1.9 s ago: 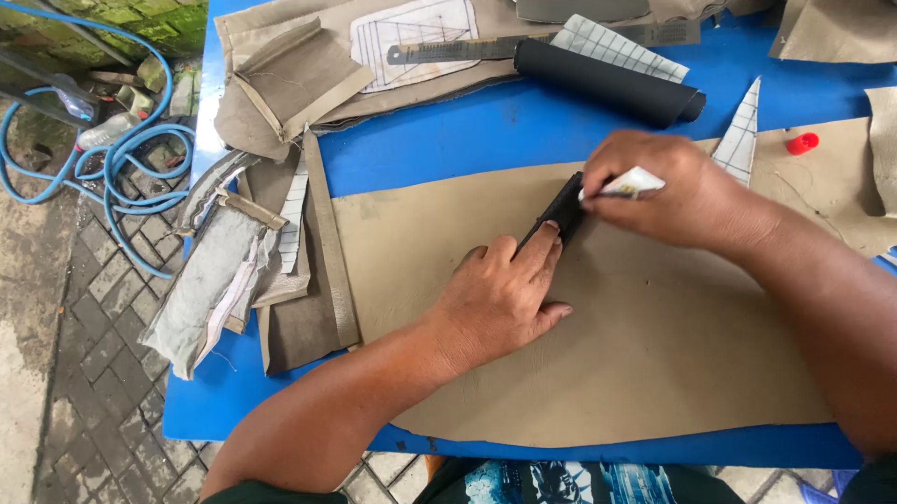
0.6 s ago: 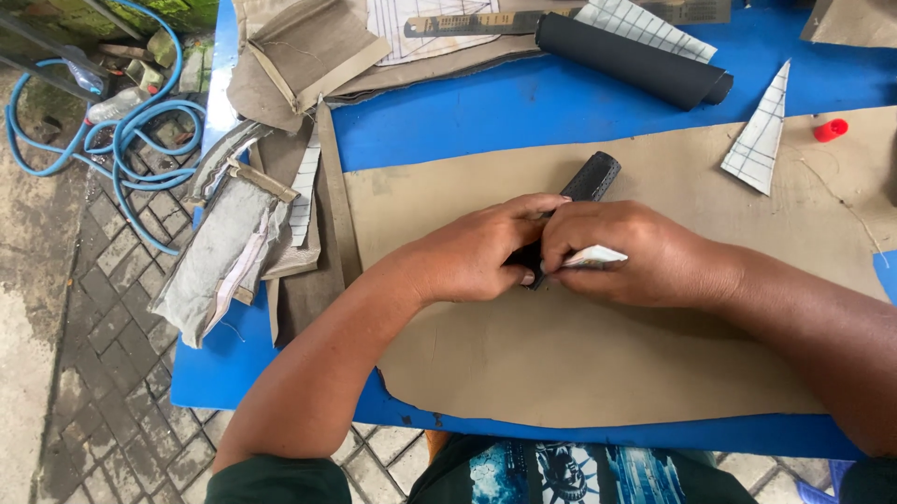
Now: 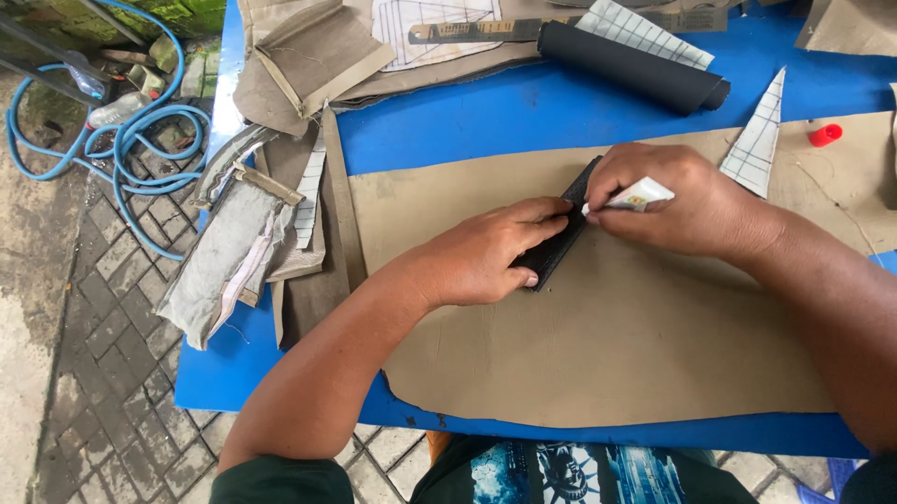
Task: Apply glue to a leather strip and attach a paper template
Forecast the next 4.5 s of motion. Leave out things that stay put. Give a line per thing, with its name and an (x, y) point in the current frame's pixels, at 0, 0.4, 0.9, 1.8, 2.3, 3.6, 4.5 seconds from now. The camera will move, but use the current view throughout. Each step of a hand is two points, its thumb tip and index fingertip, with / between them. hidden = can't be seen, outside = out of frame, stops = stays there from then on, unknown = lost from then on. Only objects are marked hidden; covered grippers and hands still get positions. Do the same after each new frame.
white glue tube: (634, 197) (658, 162) (614, 210) (692, 103) (605, 252) (617, 243) (523, 250)
black leather strip with white grid backing: (563, 224) (571, 215) (535, 204) (560, 183) (547, 184) stops
left hand: (533, 282)/(569, 218) (562, 269)/(562, 197) (499, 177)/(475, 116) (525, 253)/(576, 231) (500, 227)/(509, 268) (505, 264)/(522, 263) (603, 392)/(558, 275)
right hand: (587, 218)/(588, 208) (642, 166)/(619, 169) (614, 223)/(603, 197) (643, 109)/(644, 105) (597, 321)/(587, 253) (622, 256)/(608, 247) (527, 260)/(511, 236)

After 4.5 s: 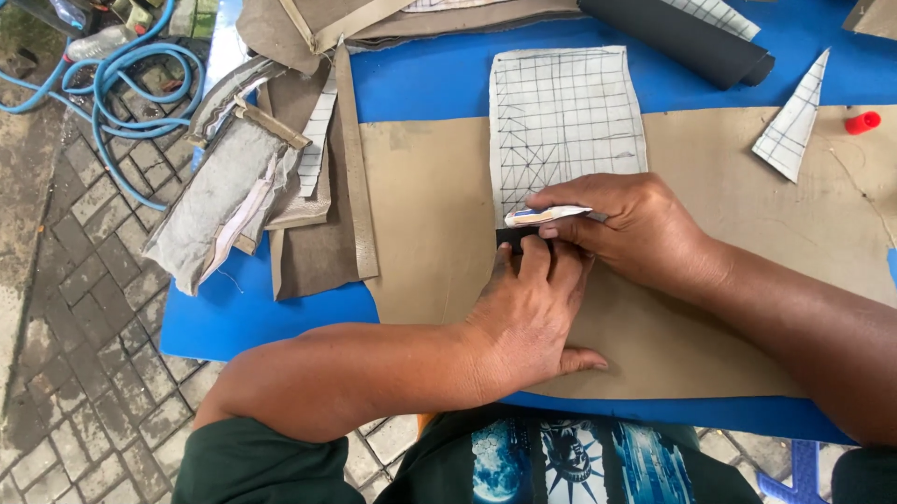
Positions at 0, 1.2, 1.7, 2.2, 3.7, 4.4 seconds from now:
white glue tube: (544, 216) (646, 219) (636, 191) (648, 162) (660, 162) (630, 178)
black leather strip with white grid backing: (566, 151) (570, 150) (566, 143) (569, 141) (573, 143) (567, 129)
left hand: (606, 368)/(574, 246) (573, 295)/(586, 230) (536, 215)/(531, 212) (598, 332)/(568, 227) (601, 296)/(590, 204) (534, 185)/(530, 208)
right hand: (547, 226)/(532, 200) (640, 248)/(631, 231) (631, 214)/(632, 192) (636, 185)/(636, 162) (656, 179)/(631, 180) (631, 181)/(621, 170)

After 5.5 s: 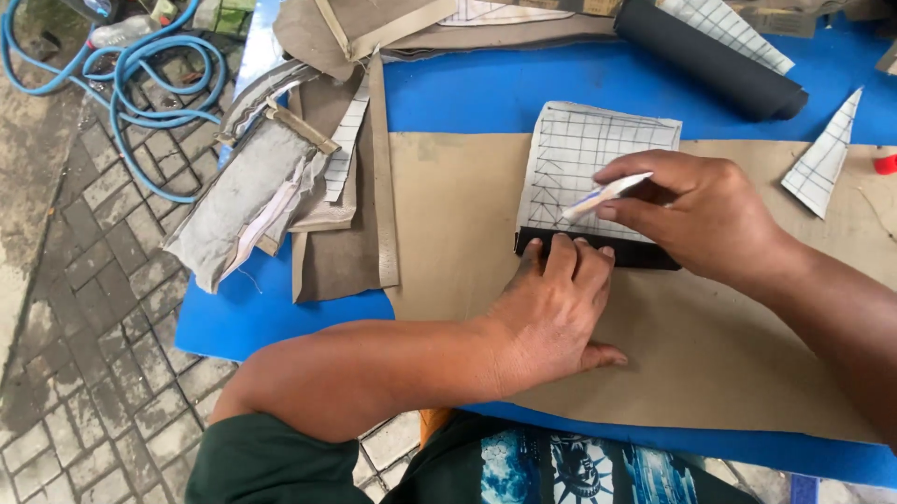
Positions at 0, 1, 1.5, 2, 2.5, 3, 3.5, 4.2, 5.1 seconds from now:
white glue tube: (605, 195) (703, 198) (672, 202) (676, 226) (647, 179) (603, 180) (679, 179) (710, 163) (705, 172)
left hand: (627, 362)/(603, 252) (587, 282)/(598, 246) (563, 196)/(576, 212) (594, 237)/(607, 230) (630, 346)/(614, 242) (637, 343)/(600, 248) (628, 337)/(613, 243) (588, 203)/(602, 215) (622, 354)/(596, 255)
right hand: (601, 212)/(596, 186) (682, 222)/(677, 203) (649, 219)/(662, 202) (676, 246)/(674, 221) (654, 214)/(646, 184) (582, 206)/(576, 190) (668, 207)/(681, 199) (681, 180)/(688, 156) (669, 194)/(673, 183)

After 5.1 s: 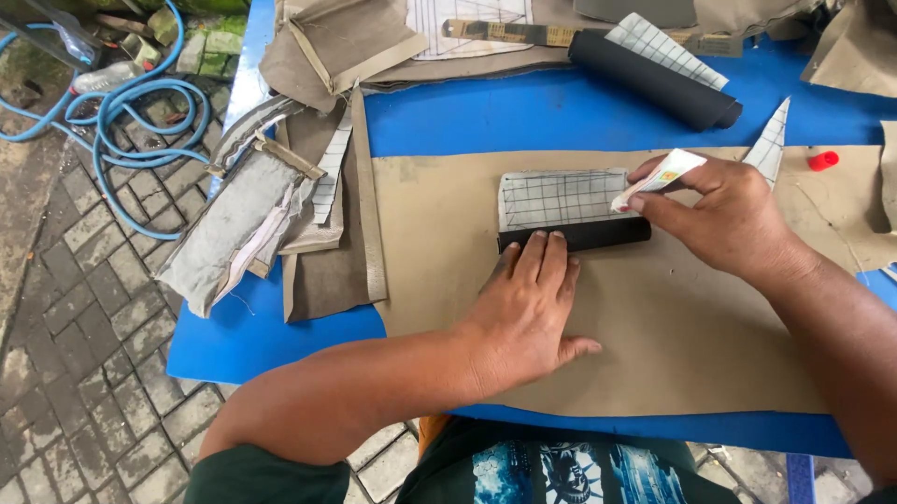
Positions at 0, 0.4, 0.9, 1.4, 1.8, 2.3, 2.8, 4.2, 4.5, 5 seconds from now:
white glue tube: (659, 178) (541, 190) (655, 184) (654, 206) (639, 205) (645, 196) (606, 189) (645, 204) (637, 197) (663, 174)
black leather strip with white grid backing: (570, 216) (557, 221) (574, 215) (572, 210) (568, 198) (586, 236) (576, 239) (571, 220) stops
left hand: (600, 351)/(569, 259) (600, 351)/(566, 259) (599, 354)/(571, 259) (549, 238)/(581, 221) (541, 210)/(553, 201) (612, 344)/(585, 246) (617, 352)/(569, 254) (547, 214)/(574, 199) (550, 214)/(581, 193) (557, 226)/(583, 217)
right hand: (630, 200)/(632, 189) (528, 214)/(521, 199) (646, 209)/(644, 191) (634, 237)/(635, 210) (622, 229)/(618, 188) (657, 216)/(641, 204) (585, 213)/(582, 188) (629, 222)/(627, 204) (641, 198)/(621, 188) (648, 180)/(664, 162)

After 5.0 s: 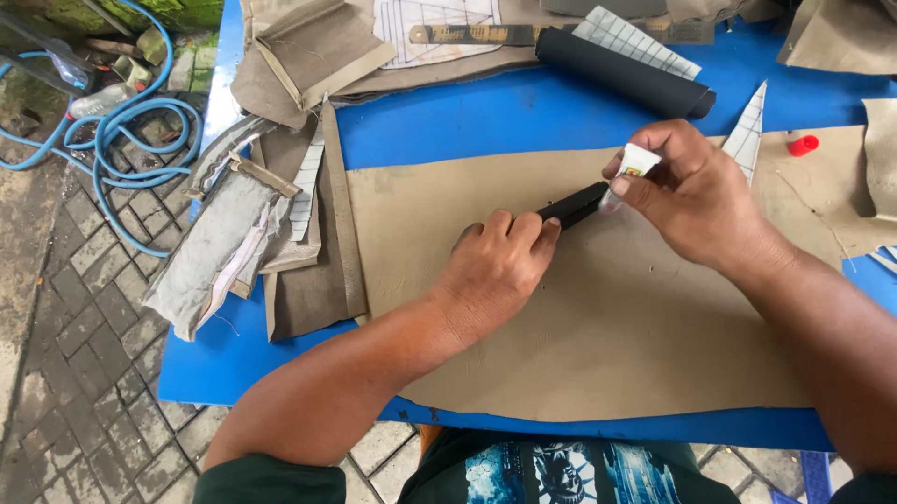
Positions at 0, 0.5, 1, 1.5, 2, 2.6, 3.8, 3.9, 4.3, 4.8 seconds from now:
white glue tube: (629, 172) (624, 177) (612, 185) (612, 182) (628, 172) (602, 221) (641, 183) (632, 186) (612, 212) (624, 247)
black leather strip with white grid backing: (544, 221) (544, 219) (546, 221) (545, 221) (548, 221) (542, 240) (551, 225) (532, 222) (525, 194) (538, 194)
left hand: (527, 231)/(552, 220) (524, 235)/(546, 222) (524, 234)/(545, 223) (522, 232)/(542, 228) (520, 232)/(544, 224) (538, 229)/(543, 238) (531, 217)/(558, 207) (520, 236)/(542, 190) (506, 233)/(488, 143) (519, 252)/(523, 254)
right hand: (615, 179)/(630, 160) (613, 178)/(630, 159) (600, 188)/(612, 168) (605, 183)/(614, 166) (616, 174)/(624, 159) (586, 234)/(587, 211) (608, 194)/(607, 179) (594, 203)/(600, 181) (586, 229)/(590, 158) (615, 265)/(603, 262)

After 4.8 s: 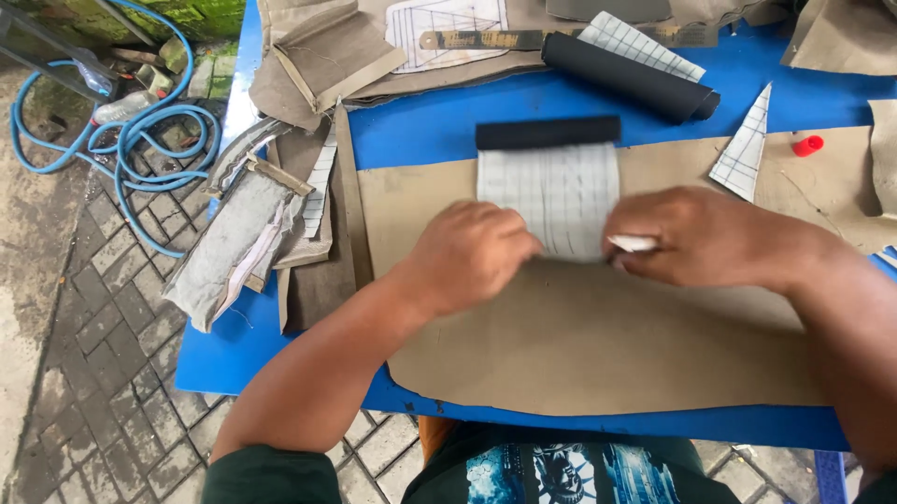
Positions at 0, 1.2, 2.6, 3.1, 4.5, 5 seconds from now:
white glue tube: (632, 244) (620, 210) (567, 294) (567, 300) (619, 256) (612, 258)
black leather strip with white grid backing: (548, 190) (548, 244) (546, 208) (545, 207) (537, 197) (537, 195)
left hand: (528, 247)/(532, 250) (503, 225)/(500, 198) (526, 336)/(552, 270) (533, 332)/(560, 267) (518, 294)/(520, 290) (531, 305)/(557, 273)
right hand: (623, 261)/(611, 258) (600, 231)/(619, 216) (549, 325)/(533, 304) (555, 333)/(542, 319) (622, 273)/(617, 273) (623, 273)/(628, 269)

